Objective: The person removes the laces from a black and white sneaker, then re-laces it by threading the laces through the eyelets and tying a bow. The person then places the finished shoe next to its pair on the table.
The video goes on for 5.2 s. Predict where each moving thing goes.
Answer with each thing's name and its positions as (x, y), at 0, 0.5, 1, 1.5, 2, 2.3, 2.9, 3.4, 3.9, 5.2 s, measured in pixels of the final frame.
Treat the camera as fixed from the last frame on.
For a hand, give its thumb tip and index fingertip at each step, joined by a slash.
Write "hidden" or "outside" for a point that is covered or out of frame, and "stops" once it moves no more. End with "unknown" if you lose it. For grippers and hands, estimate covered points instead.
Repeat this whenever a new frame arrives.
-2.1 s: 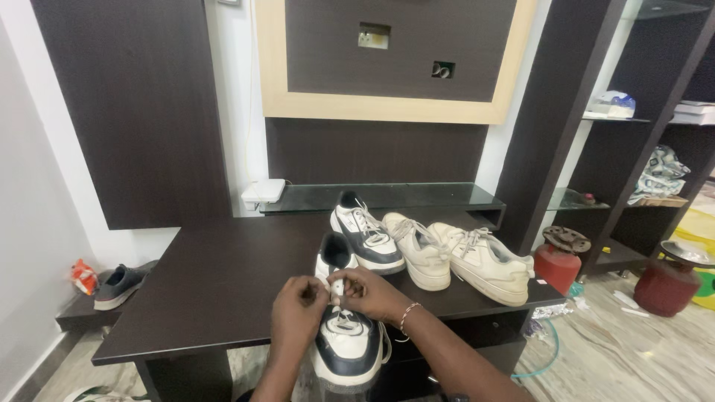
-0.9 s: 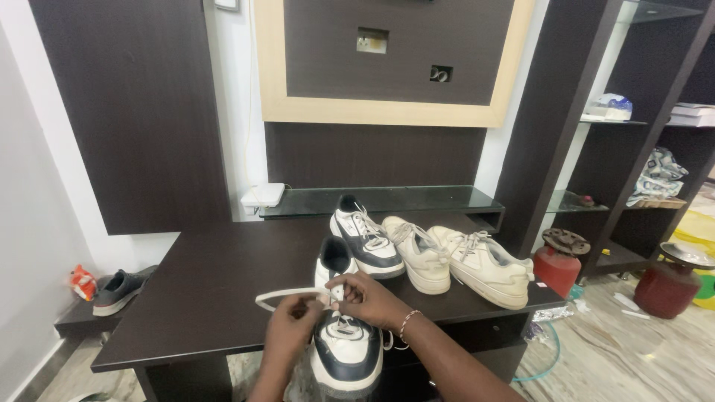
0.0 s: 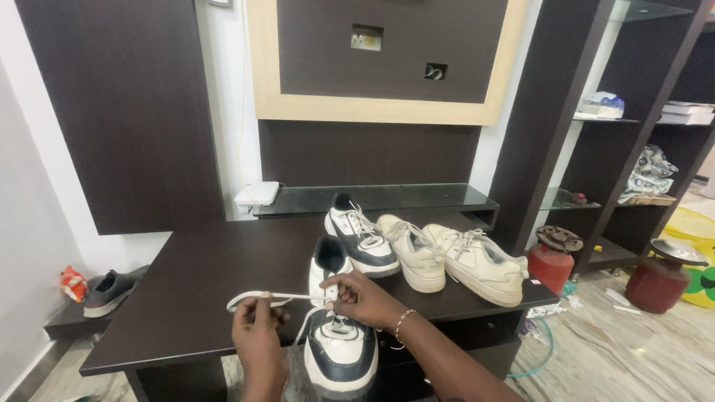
white shoelace: (285, 296) (298, 291) (276, 294) (275, 291) (269, 296) (269, 297) (290, 318) (279, 288) (311, 302) (324, 303)
left hand: (267, 298)/(268, 301) (322, 298)/(323, 299) (289, 294)/(289, 298) (280, 293)/(283, 298) (250, 295)/(258, 297) (248, 295)/(256, 298) (305, 331)/(300, 336) (264, 301)/(277, 307) (292, 293)/(300, 293) (317, 306)/(313, 297)
right hand: (324, 309)/(320, 289) (326, 310)/(320, 288) (328, 311)/(322, 290) (329, 309)/(321, 288) (343, 309)/(323, 282) (341, 306)/(332, 275) (346, 304)/(341, 279) (344, 291)/(342, 267) (327, 305)/(325, 315) (343, 293)/(341, 288)

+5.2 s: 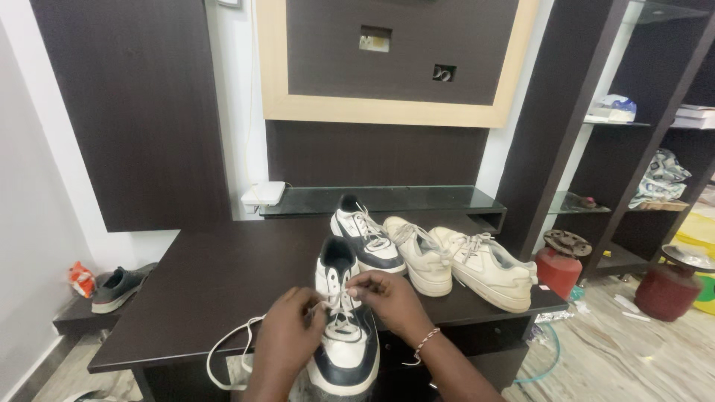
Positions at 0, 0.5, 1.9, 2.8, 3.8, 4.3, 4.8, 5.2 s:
white shoelace: (331, 304) (337, 304) (345, 294) (347, 303) (355, 296) (353, 301) (350, 301) (368, 284)
left hand: (324, 306)/(320, 297) (335, 290)/(334, 289) (342, 293)/(339, 289) (346, 304)/(347, 302) (351, 311)/(342, 298) (346, 312)/(337, 299) (347, 310)/(333, 293) (346, 311)/(328, 287)
right hand: (350, 293)/(348, 288) (353, 304)/(344, 266) (353, 284)/(361, 267) (347, 305)/(353, 298) (379, 281)/(374, 282) (361, 297)/(361, 293) (348, 303)/(341, 294) (392, 268)/(385, 264)

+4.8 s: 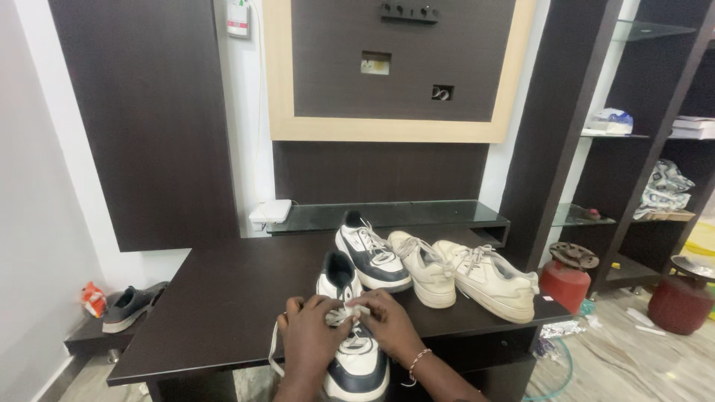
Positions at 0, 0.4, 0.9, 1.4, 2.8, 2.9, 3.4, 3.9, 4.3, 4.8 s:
white shoelace: (355, 312) (372, 295) (369, 296) (374, 297) (375, 297) (380, 298) (367, 299) (357, 303) stops
left hand: (353, 320)/(339, 304) (352, 321)/(334, 298) (352, 322)/(333, 299) (352, 320)/(332, 296) (352, 321)/(330, 298) (353, 322)/(329, 299) (353, 317)/(331, 295) (326, 314)/(325, 308) (316, 305)/(317, 308) (313, 305)/(314, 309)
right hand: (354, 314)/(347, 305) (396, 279)/(389, 275) (363, 304)/(362, 308) (366, 310)/(364, 304) (385, 298)/(381, 301) (402, 294)/(395, 299) (355, 317)/(352, 304) (373, 297)/(365, 299) (391, 289)/(380, 293) (389, 291)/(377, 293)

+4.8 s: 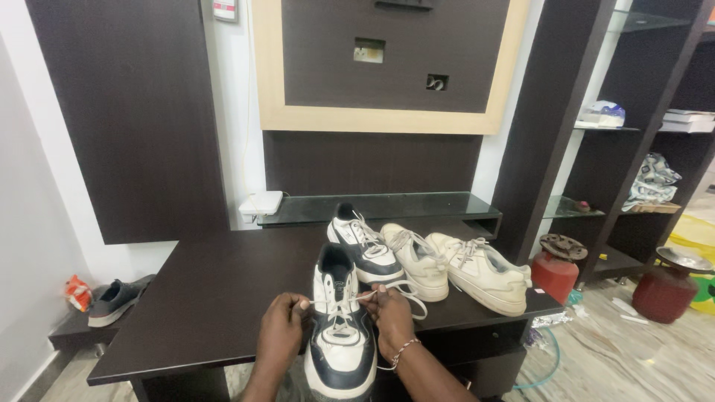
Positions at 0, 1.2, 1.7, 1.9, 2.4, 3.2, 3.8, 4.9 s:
black and white sneaker: (338, 328) (359, 333) (359, 331) (359, 333) (360, 336) stops
white shoelace: (349, 300) (343, 312) (374, 302) (376, 310) (358, 297) (358, 307) (352, 307) (354, 321)
left hand: (303, 301)/(305, 305) (230, 310)/(225, 308) (361, 325)/(341, 277) (359, 334)/(343, 280) (355, 318)/(333, 281) (347, 305)/(325, 300) (342, 311)/(340, 308) (344, 315)/(343, 311)
right hand: (382, 285)/(369, 288) (420, 283)/(414, 282) (516, 298)/(503, 286) (468, 275)/(457, 273) (381, 302)/(370, 276) (362, 296)/(364, 290) (360, 301)/(351, 289) (363, 310)/(355, 301)

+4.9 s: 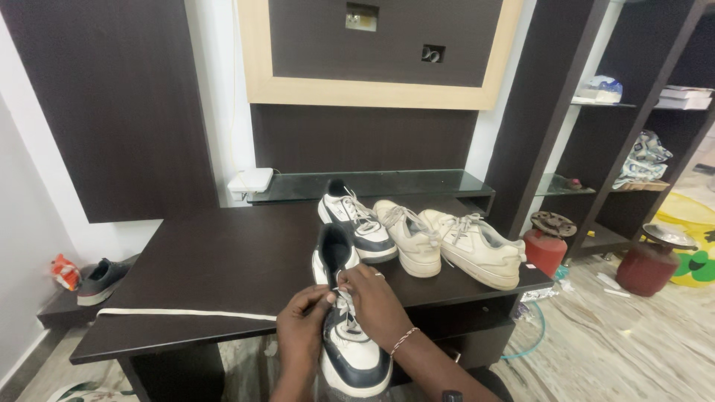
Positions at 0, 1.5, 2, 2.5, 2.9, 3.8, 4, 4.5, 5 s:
white shoelace: (343, 301) (327, 287) (311, 290) (321, 291) (302, 292) (325, 292) (327, 293) (301, 285) (316, 284)
left hand: (333, 296)/(332, 292) (333, 286)/(327, 276) (295, 288)/(302, 288) (336, 287)/(332, 285) (285, 292)/(289, 292) (330, 297)/(333, 280) (334, 295)/(330, 287) (291, 283)/(309, 290) (318, 286)/(319, 277)
right hand: (352, 291)/(344, 281) (336, 300)/(331, 267) (336, 303)/(336, 273) stops

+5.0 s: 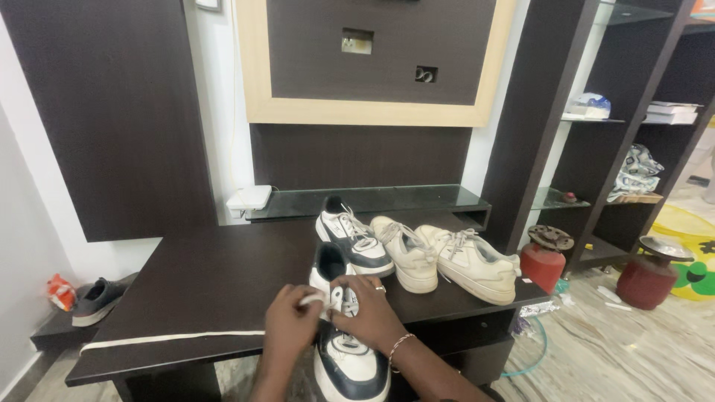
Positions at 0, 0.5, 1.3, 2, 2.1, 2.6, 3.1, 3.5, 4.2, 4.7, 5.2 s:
white shoelace: (314, 299) (324, 307) (322, 301) (298, 307) (298, 307) (275, 305) (256, 328) (268, 337) (285, 328) (274, 329) (259, 294)
left hand: (316, 301)/(317, 292) (325, 311)/(326, 302) (327, 303)/(325, 291) (298, 293)/(301, 297) (299, 295)/(303, 299) (241, 300)/(243, 296) (204, 293)/(151, 294) (242, 304)/(207, 283) (285, 315)/(278, 314) (263, 331)/(268, 344) (265, 299)/(273, 296)
right hand: (334, 318)/(335, 288) (335, 319)/(335, 288) (334, 319)/(336, 286) (332, 322)/(333, 277) (333, 323)/(335, 271) (333, 317)/(335, 278) (334, 317)/(334, 280) (335, 318)/(335, 280) (334, 319)/(334, 281) (359, 286)/(340, 281) (354, 291)/(338, 280)

